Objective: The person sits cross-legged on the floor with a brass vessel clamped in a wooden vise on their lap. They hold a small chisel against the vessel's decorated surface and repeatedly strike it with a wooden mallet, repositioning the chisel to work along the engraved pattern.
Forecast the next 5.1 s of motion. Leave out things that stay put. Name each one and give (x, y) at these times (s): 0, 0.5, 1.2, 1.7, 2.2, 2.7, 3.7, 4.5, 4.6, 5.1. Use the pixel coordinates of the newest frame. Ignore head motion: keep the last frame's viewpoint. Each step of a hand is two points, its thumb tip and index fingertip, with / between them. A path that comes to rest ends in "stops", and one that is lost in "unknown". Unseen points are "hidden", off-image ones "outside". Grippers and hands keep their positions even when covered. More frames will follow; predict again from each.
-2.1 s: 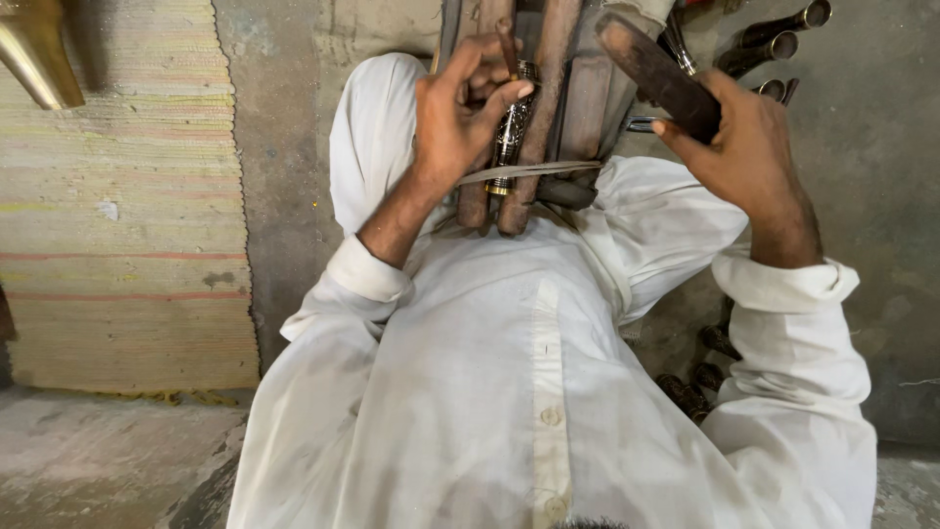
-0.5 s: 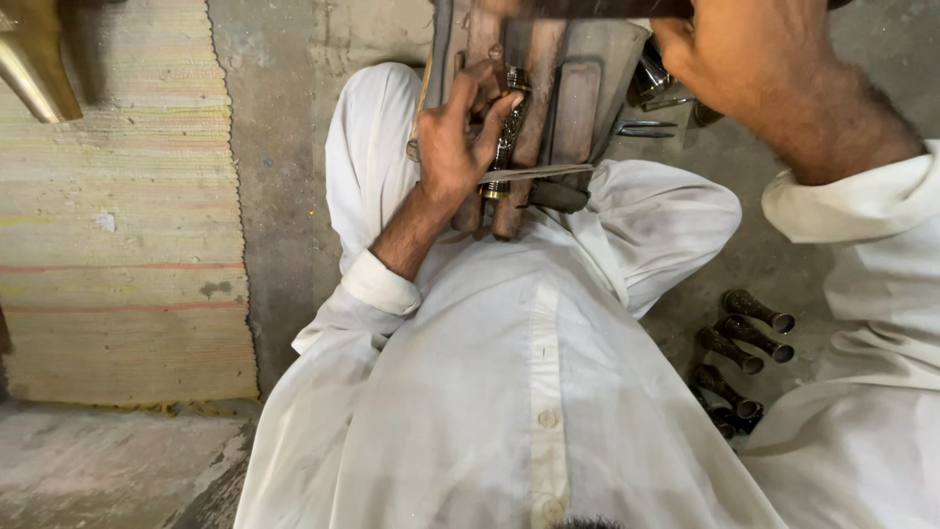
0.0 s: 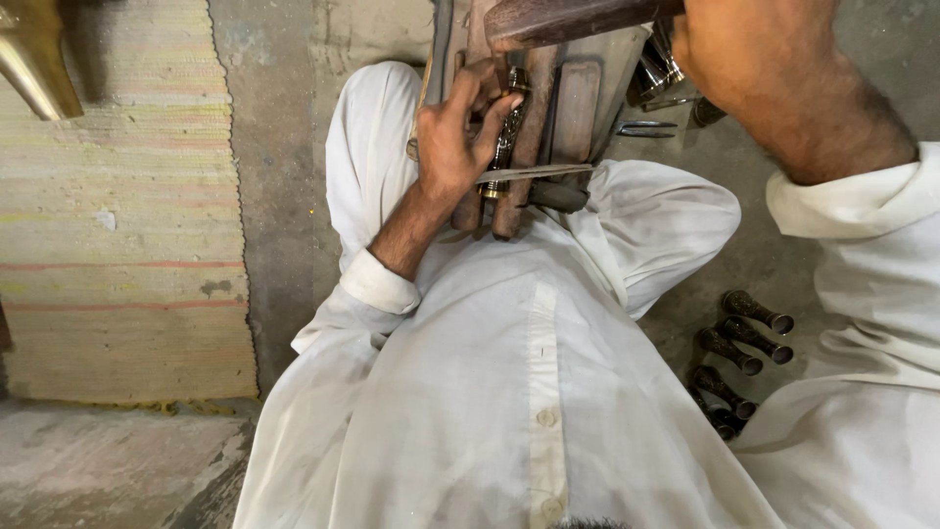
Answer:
dark wooden mallet: (639, 9) (665, 21) (701, 37) (701, 24) (697, 27) (706, 29) (691, 48) (713, 36) (700, 50) (711, 47)
small chisel: (501, 72) (492, 78) (516, 86) (521, 83) (522, 80) (524, 80) (533, 89) stops
left hand: (511, 99)/(489, 61) (506, 101)/(484, 69) (519, 111)/(506, 71) (522, 108)/(510, 66) (523, 109)/(514, 65) (523, 111)/(514, 64) (528, 121)/(527, 75) stops

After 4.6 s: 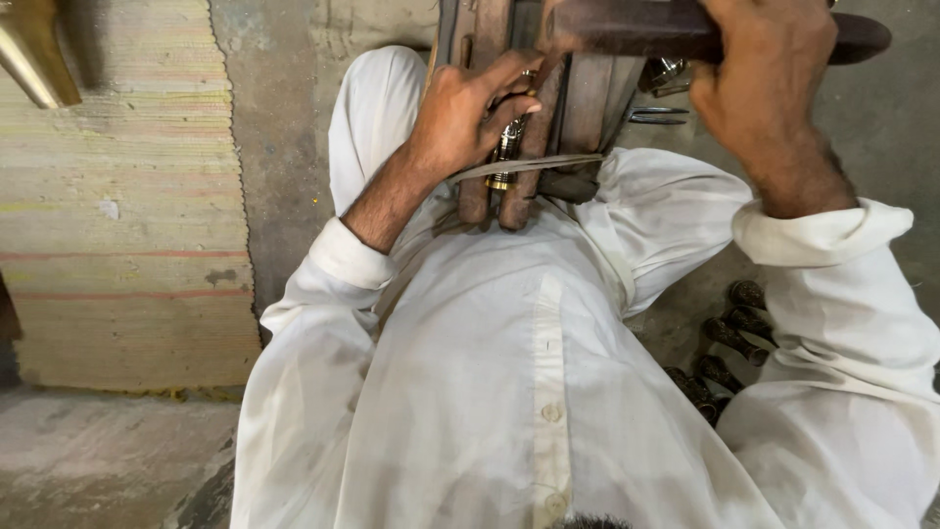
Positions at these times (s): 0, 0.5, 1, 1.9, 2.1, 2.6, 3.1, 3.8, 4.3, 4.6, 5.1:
dark wooden mallet: (714, 31) (726, 27) (726, 57) (720, 84) (715, 79) (737, 45) (733, 69) (753, 67) (757, 92) (744, 97) (644, 179)
small chisel: (543, 71) (546, 68) (518, 73) (551, 91) (552, 90) (555, 89) (553, 92) (556, 90) (552, 108) (544, 103) (437, 66)
left hand: (536, 102)/(537, 54) (538, 105)/(539, 55) (538, 94)/(542, 51) (540, 120)/(547, 79) (540, 119)/(547, 79) (544, 119)/(551, 78) (542, 117)/(553, 76) (536, 120)/(551, 80) (524, 119)/(548, 90) (527, 120)/(538, 86) (464, 98)/(447, 69)
right hand: (690, 45)/(707, 19) (711, 36)/(721, 4) (715, 70)/(725, 56) (719, 90)/(727, 54) (719, 90)/(720, 57) (721, 82)/(733, 45) (730, 86)/(733, 53) (746, 92)/(744, 53) (754, 103)/(744, 73) (738, 105)/(740, 76) (608, 165)/(617, 152)

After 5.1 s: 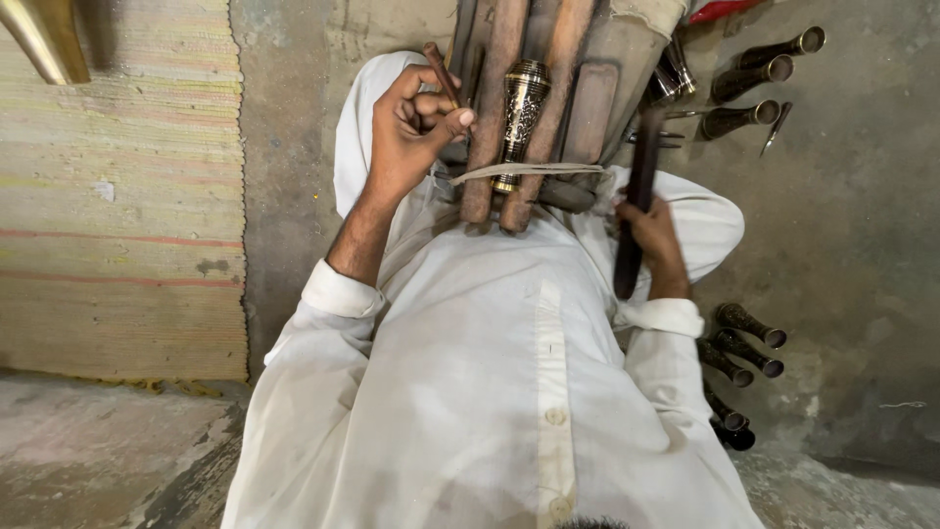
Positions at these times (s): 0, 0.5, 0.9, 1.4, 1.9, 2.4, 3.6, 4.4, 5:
dark wooden mallet: (637, 203) (606, 209) (610, 213) (647, 156) (697, 109) (676, 128) (705, 101) (727, 87) (722, 98)
small chisel: (445, 78) (451, 50) (535, 51) (571, 81) (577, 81) (577, 87) (556, 85) (563, 86) (565, 89)
left hand: (469, 111)/(454, 82) (474, 88)/(464, 49) (527, 90)/(535, 41) (549, 112)/(568, 68) (553, 112)/(567, 68) (550, 113)/(568, 74) (539, 115)/(553, 71) (546, 110)/(557, 71) (543, 102)/(563, 72)
right hand: (603, 187)/(612, 175) (569, 182)/(573, 182) (579, 188)/(580, 171) (612, 170)/(634, 154) (677, 140)/(705, 107) (666, 148)/(704, 115) (666, 125)/(696, 108) (711, 115)/(730, 80) (722, 130)/(735, 93)

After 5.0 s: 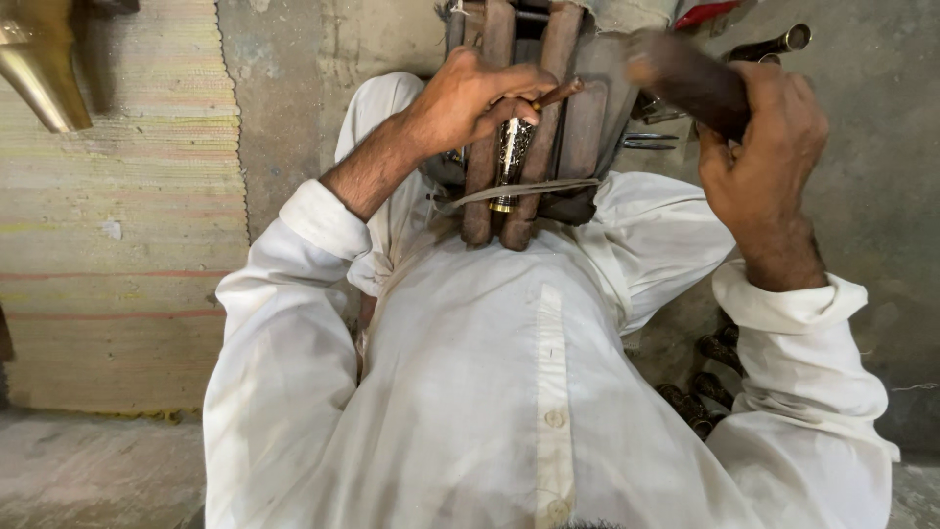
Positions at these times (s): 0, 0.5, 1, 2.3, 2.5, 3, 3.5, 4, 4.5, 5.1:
dark wooden mallet: (712, 94) (717, 96) (520, 69) (673, 80) (682, 94) (688, 86) (704, 74) (694, 105) (710, 51) (724, 45)
small chisel: (555, 96) (530, 63) (427, 81) (549, 76) (555, 76) (559, 79) (559, 81) (531, 49) (527, 79) (539, 79)
left hand: (534, 109)/(552, 79) (532, 93)/(531, 48) (456, 112)/(438, 87) (535, 105)/(542, 65) (537, 108)/(543, 69) (541, 112)/(550, 74) (541, 111)/(551, 74) (527, 91)/(529, 46) (519, 109)/(522, 68) (526, 108)/(532, 69)
right hand: (715, 125)/(724, 89) (700, 113)/(718, 80) (481, 99)/(512, 70) (673, 105)/(685, 74) (679, 111)/(688, 78) (686, 103)/(706, 73) (693, 108)/(712, 83) (683, 119)/(694, 93) (673, 69)/(691, 41) (718, 59)/(711, 24)

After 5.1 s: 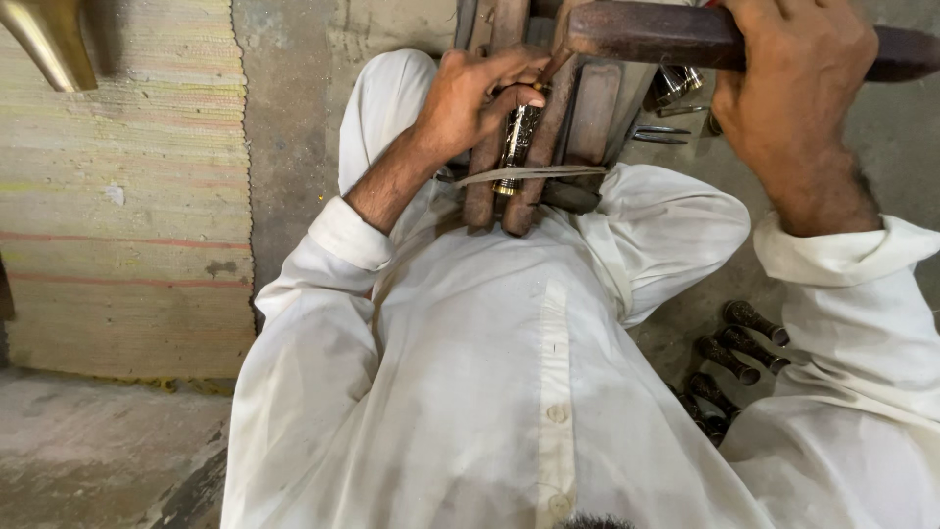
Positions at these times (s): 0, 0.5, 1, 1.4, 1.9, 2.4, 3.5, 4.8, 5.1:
dark wooden mallet: (746, 40) (737, 36) (746, 56) (749, 40) (714, 41) outside outside hidden (698, 116)
small chisel: (554, 66) (556, 68) (559, 74) (552, 52) (533, 58) (540, 55) (544, 65) (479, 48) (465, 65)
left hand: (538, 96)/(547, 55) (543, 100)/(553, 57) (541, 96)/(552, 57) (542, 86)/(544, 43) (538, 94)/(530, 52) (542, 92)/(535, 50) (543, 98)/(540, 55) (510, 81)/(493, 50) (491, 100)/(477, 69)
right hand: (739, 54)/(734, 16) (749, 72)/(741, 25) (757, 78)/(755, 47) (754, 58)/(749, 12) (684, 64)/(699, 19) (736, 29)/outside (746, 31)/outside unknown

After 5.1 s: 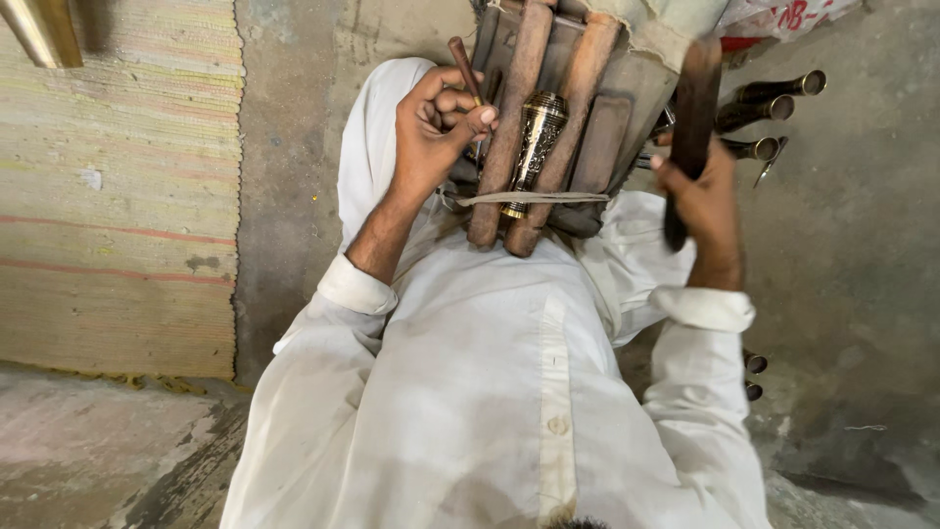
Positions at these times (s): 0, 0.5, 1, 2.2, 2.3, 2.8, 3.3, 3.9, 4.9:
dark wooden mallet: (689, 143) (615, 234) (666, 154) (707, 117) (708, 133) (725, 137) (701, 131) (668, 120) (707, 59)
small chisel: (467, 72) (524, 55) (566, 80) (571, 86) (569, 89) (575, 84) (547, 46) (538, 74) (535, 76)
left hand: (491, 109)/(478, 77) (520, 93)/(527, 52) (550, 112)/(565, 70) (550, 105)/(565, 75) (549, 102)/(564, 75) (554, 105)/(568, 76) (544, 83)/(548, 35) (532, 109)/(530, 66) (534, 108)/(528, 62)
right hand: (643, 153)/(656, 132) (583, 200)/(583, 198) (636, 174)/(663, 152) (706, 144)/(724, 106) (708, 151)/(727, 109) (721, 156)/(736, 119) (679, 168)/(706, 135) (645, 142)/(671, 114) (705, 84)/(715, 52)

